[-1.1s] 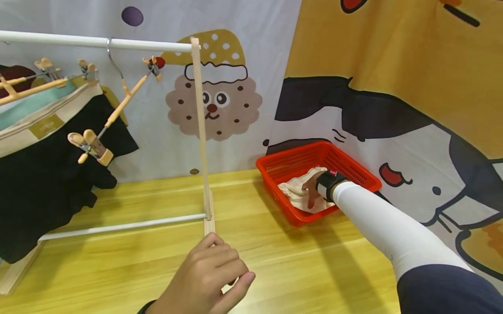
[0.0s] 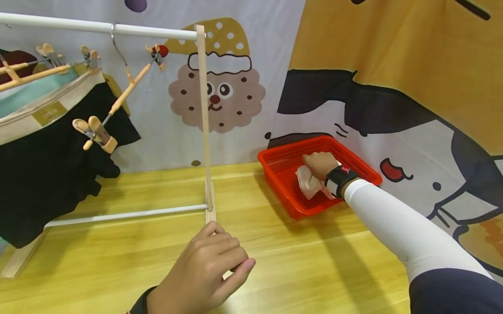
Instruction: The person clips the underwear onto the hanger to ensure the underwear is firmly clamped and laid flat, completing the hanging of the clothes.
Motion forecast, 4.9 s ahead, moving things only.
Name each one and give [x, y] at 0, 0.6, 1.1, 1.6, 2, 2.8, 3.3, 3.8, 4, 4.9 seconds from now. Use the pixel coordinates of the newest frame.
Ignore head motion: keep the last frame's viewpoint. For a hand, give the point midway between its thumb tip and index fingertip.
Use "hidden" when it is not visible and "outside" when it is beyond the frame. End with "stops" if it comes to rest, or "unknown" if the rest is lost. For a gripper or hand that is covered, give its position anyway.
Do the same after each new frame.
cream boxer briefs: [310, 182] [307, 175] [291, 171] [276, 225] [259, 242] [256, 250] [261, 244] [266, 254] [268, 273] [250, 294]
left hand: [246, 271] [249, 269] [253, 252] [252, 222] [245, 223] [247, 229] [220, 219] [197, 223] [193, 235] [186, 252]
right hand: [311, 165] [314, 149] [299, 140] [274, 185] [269, 201] [271, 221] [289, 219] [301, 215] [307, 221] [285, 239]

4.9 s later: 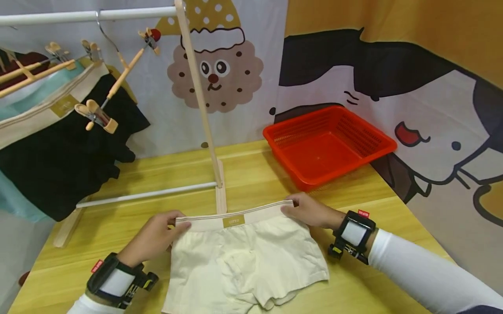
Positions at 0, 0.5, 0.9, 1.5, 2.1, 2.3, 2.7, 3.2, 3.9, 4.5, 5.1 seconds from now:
wooden clip hanger: [126, 72] [126, 72] [126, 72] [126, 72] [126, 72] [126, 72] [127, 72] [128, 69] [102, 116] [180, 202] [230, 209]
left hand: [192, 226] [188, 225] [188, 228] [132, 168] [107, 71] [118, 77] [117, 98] [103, 95] [65, 159] [140, 232] [198, 220]
right hand: [288, 214] [286, 211] [289, 213] [289, 214] [288, 214] [288, 215] [288, 214] [288, 214] [288, 213] [287, 211] [281, 186]

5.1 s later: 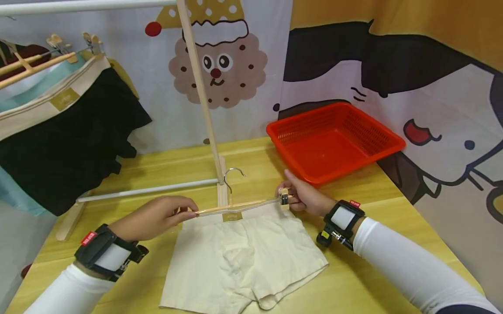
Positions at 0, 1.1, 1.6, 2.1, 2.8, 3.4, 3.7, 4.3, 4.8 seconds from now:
cream boxer briefs: [240, 256] [240, 256] [249, 258] stops
left hand: [198, 218] [211, 206] [271, 208] [275, 206] [277, 214] [278, 212] [278, 212] [276, 209] [272, 204]
right hand: [284, 184] [278, 193] [279, 192] [281, 191] [275, 194] stops

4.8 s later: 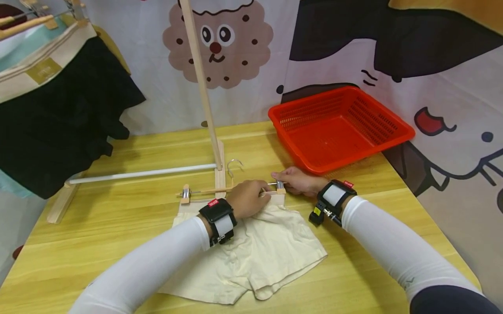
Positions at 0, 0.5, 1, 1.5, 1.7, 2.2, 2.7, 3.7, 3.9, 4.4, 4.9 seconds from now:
cream boxer briefs: [247, 249] [242, 248] [236, 248] [236, 248] [236, 249] [234, 248] [232, 246] stops
wooden clip hanger: [233, 189] [234, 189] [237, 191] [232, 191] [224, 190] [224, 193] [226, 183] stops
left hand: [273, 194] [223, 203] [183, 207] [184, 209] [182, 208] [180, 202] [183, 195] [183, 192] stops
right hand: [279, 181] [278, 183] [284, 186] [246, 194] [219, 190] [195, 188] [189, 177] [188, 176] [189, 172] stops

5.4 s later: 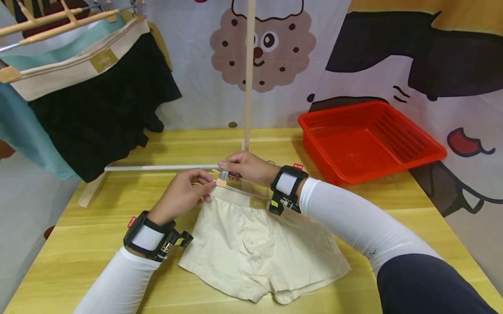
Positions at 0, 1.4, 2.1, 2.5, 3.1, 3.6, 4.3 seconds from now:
cream boxer briefs: [259, 244] [261, 246] [261, 246] [262, 247] [255, 252] [232, 248] [160, 189]
wooden clip hanger: [257, 186] [270, 188] [270, 188] [272, 187] [256, 191] [231, 182] [154, 131]
left hand: [216, 184] [217, 187] [217, 189] [217, 187] [222, 191] [192, 201] [100, 151]
right hand: [222, 170] [269, 166] [284, 198] [286, 198] [275, 196] [254, 181] [247, 76]

